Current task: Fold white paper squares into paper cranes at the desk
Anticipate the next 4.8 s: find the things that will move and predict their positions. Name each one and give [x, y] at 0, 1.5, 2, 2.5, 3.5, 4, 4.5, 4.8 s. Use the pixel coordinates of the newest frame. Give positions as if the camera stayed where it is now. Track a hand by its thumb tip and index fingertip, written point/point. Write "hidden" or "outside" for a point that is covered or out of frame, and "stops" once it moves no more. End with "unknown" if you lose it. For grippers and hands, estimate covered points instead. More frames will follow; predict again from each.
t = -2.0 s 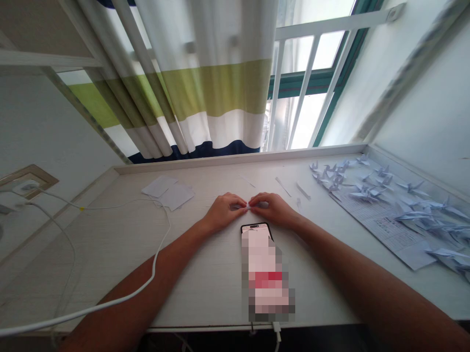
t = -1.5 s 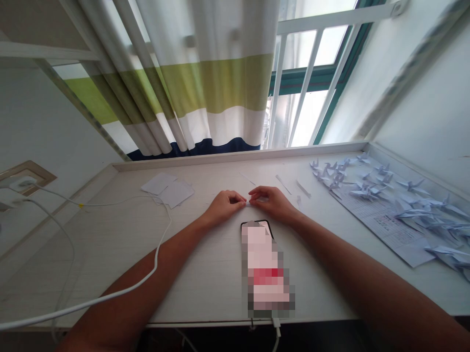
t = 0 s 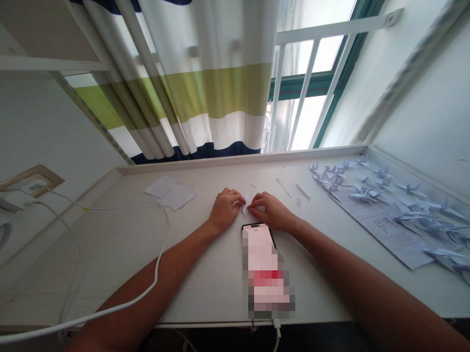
right hand: [250, 208]/[247, 212] [251, 203]/[250, 207] [255, 205]/[251, 206] [262, 208]/[252, 211] [250, 205]/[249, 209] [250, 205]/[251, 203] stops

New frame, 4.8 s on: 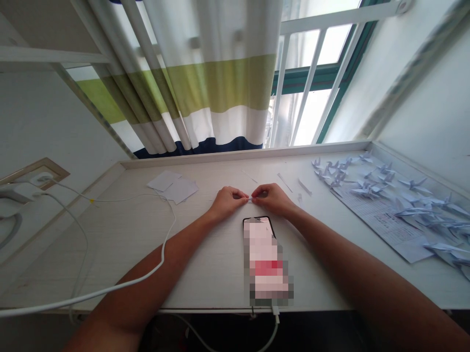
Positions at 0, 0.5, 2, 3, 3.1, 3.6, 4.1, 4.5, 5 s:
left hand: [249, 199]/[249, 201] [249, 200]/[249, 201] [251, 198]/[251, 196] [254, 194]/[252, 195] [255, 193]/[253, 192] [255, 195]/[253, 195] [255, 194]/[253, 195] [253, 192]/[249, 192] [253, 193]/[250, 189]

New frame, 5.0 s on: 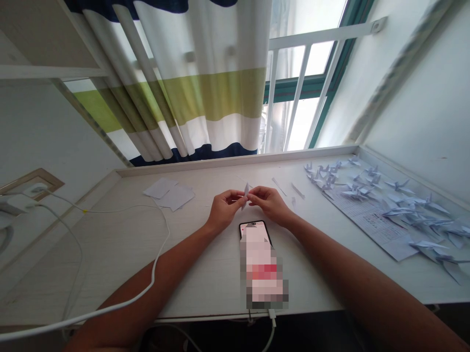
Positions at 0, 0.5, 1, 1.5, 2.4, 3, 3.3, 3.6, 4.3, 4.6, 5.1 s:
left hand: [248, 198]/[245, 194] [245, 195]/[246, 195] [244, 195]/[245, 195] [245, 194]/[244, 194] [245, 196]/[246, 197] [245, 195]/[243, 189] [244, 194]/[243, 188] [245, 195]/[244, 185] [245, 194]/[242, 191] [245, 195]/[240, 190] [245, 194]/[244, 194]

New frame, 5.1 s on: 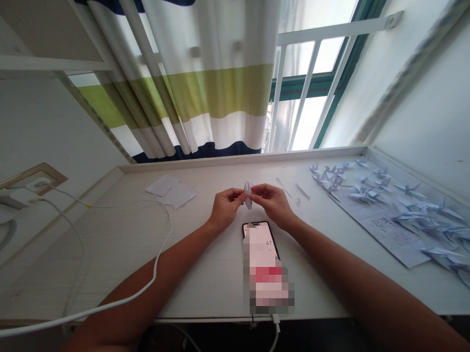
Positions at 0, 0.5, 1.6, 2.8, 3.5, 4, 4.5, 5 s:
left hand: [250, 193]/[248, 194] [251, 194]/[251, 198] [250, 193]/[249, 196] [250, 194]/[239, 192] [250, 194]/[249, 195] [253, 196]/[250, 199] [248, 194]/[246, 198] [254, 196]/[255, 200]
right hand: [249, 195]/[252, 191] [250, 195]/[250, 196] [249, 195]/[249, 196] [248, 194]/[246, 199] [249, 194]/[248, 200] [249, 193]/[253, 202] [247, 207]/[242, 204] [256, 190]/[256, 195]

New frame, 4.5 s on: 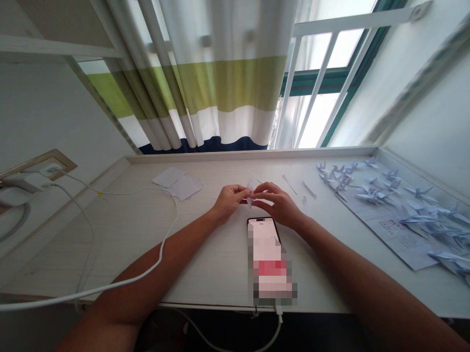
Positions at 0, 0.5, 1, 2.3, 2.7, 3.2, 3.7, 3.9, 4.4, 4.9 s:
partly folded white paper crane: [250, 194] [260, 191] [258, 193] [259, 194] [257, 192] stops
left hand: [255, 189]/[252, 193] [262, 192]/[262, 195] [262, 191]/[260, 198] [267, 199]/[262, 205] [264, 197]/[261, 197] [263, 193]/[262, 193] [257, 186]/[260, 195] [259, 187]/[261, 195] [265, 197]/[258, 202] [262, 198]/[260, 200]
right hand: [253, 203]/[248, 199] [263, 186]/[263, 191] [260, 185]/[260, 189] [258, 190]/[263, 197] [258, 190]/[260, 196] [259, 188]/[260, 194] stops

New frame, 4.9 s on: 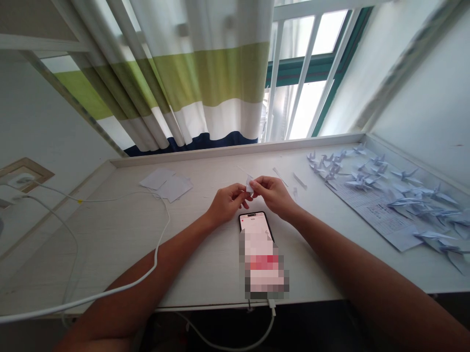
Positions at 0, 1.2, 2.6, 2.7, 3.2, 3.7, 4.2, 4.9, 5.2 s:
partly folded white paper crane: [249, 185] [245, 181] stops
left hand: [252, 193]/[251, 194] [245, 184]/[241, 180] [248, 186]/[247, 184] [246, 185]/[247, 184] [243, 181]/[243, 181] stops
right hand: [248, 181]/[250, 189] [247, 186]/[244, 186] [247, 186]/[245, 182] [246, 186]/[245, 181] [244, 184]/[242, 182] [243, 185]/[242, 181] [245, 184]/[248, 180] [245, 180]/[243, 179] [244, 182]/[241, 181]

